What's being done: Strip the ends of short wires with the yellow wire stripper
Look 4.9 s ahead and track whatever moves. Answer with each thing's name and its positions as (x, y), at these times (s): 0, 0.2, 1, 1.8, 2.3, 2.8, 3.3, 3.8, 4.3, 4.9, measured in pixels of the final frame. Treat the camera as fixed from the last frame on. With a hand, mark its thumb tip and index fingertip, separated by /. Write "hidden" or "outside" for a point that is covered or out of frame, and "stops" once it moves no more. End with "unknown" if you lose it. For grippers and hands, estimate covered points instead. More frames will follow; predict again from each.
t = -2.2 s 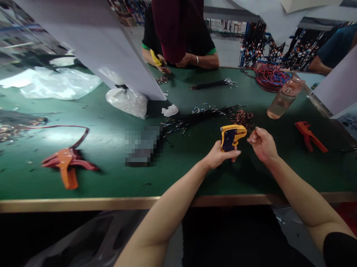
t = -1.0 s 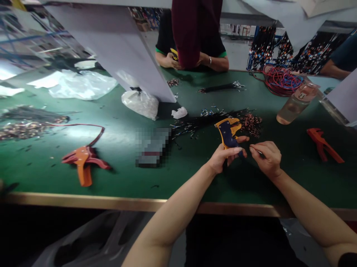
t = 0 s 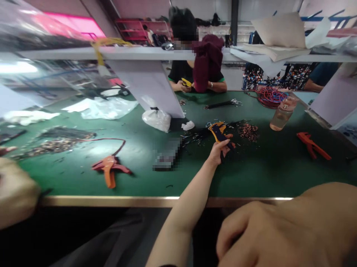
yellow and blue wire stripper: (219, 133) (220, 133) (222, 134) (225, 138) (225, 142) (228, 139) (230, 137) (230, 137) (230, 138) (219, 135)
left hand: (230, 140)/(231, 136) (230, 140)/(232, 136) (230, 141)/(236, 137) (233, 146)/(238, 141) (234, 149)/(239, 144) (236, 147)/(239, 143) (238, 146)/(241, 142) (238, 146)/(241, 141) (238, 147)/(241, 144) (231, 141)/(230, 134)

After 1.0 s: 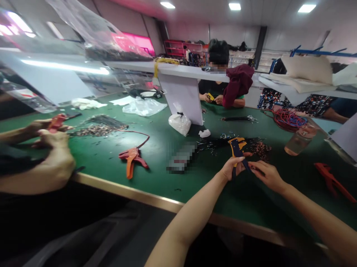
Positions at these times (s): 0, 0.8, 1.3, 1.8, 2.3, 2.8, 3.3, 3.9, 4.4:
yellow and blue wire stripper: (237, 149) (238, 154) (237, 158) (241, 155) (243, 154) (243, 153) (243, 154) (234, 150) (244, 155)
left hand: (244, 158)/(250, 155) (246, 163)/(251, 159) (246, 167)/(251, 162) (248, 165)/(251, 161) (251, 165)/(254, 160) (251, 165)/(254, 159) (250, 166)/(254, 163) (245, 159)/(244, 150) (254, 165)/(253, 159)

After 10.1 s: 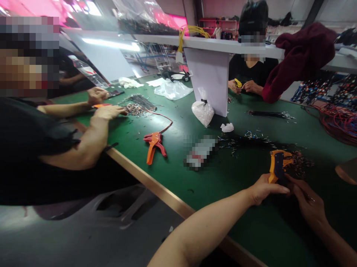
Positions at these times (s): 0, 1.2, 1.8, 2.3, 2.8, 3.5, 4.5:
yellow and blue wire stripper: (278, 166) (279, 167) (279, 166) (279, 166) (275, 162) (272, 160) (260, 154)
short black wires, small bunch: (301, 191) (298, 187) (298, 187) (298, 187) (306, 180) (301, 179) hidden
left hand: (292, 193)/(289, 186) (293, 195)/(291, 184) (294, 195)/(291, 186) (293, 194)/(290, 186) (286, 187)/(287, 174) (285, 186)/(282, 173) (271, 169)/(270, 162)
right hand: (291, 185)/(285, 179) (292, 183)/(290, 177) (292, 182)/(289, 177) (291, 182)/(288, 177) (310, 178)/(299, 179) (303, 178)/(294, 181) (275, 202)/(261, 197)

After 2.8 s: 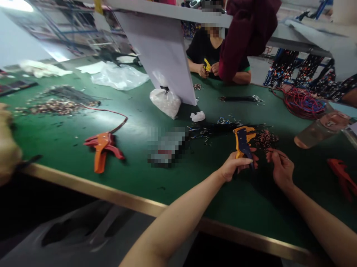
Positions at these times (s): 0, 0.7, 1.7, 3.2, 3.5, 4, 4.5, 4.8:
yellow and blue wire stripper: (243, 142) (241, 141) (230, 137) (249, 147) (251, 150) stops
short black wires, small bunch: (271, 153) (267, 153) hidden (278, 161) (274, 164) (266, 166) (269, 164) (268, 163)
left hand: (252, 162)/(255, 151) (252, 161)/(252, 151) (241, 149)/(240, 143) (256, 171)/(258, 158) (258, 174)/(260, 161) (258, 175)/(258, 167) (260, 175)/(259, 168) (261, 175)/(258, 170)
right hand: (273, 150)/(266, 153) (268, 152)/(263, 156) (239, 177)/(226, 175) (271, 158)/(264, 156) (267, 159)/(262, 157) (260, 164)/(255, 161) (264, 160)/(258, 157) (263, 160)/(257, 158)

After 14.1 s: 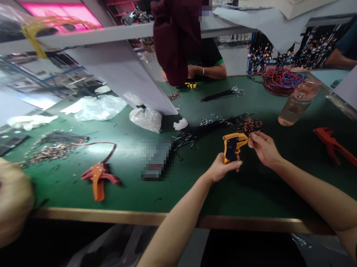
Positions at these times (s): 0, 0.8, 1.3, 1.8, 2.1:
yellow and blue wire stripper: (233, 148) (219, 139) (219, 138) (221, 139) (224, 140)
short black wires, small bunch: (250, 137) (252, 136) (246, 145) (245, 146) (244, 147)
left hand: (245, 163)/(239, 163) (234, 154)/(233, 150) (236, 154)/(235, 148) (236, 154)/(237, 147) (238, 155)/(239, 149)
right hand: (250, 134)/(251, 139) (250, 133)/(252, 138) (242, 143)/(243, 143) (243, 145)/(243, 146) (242, 146)/(242, 147)

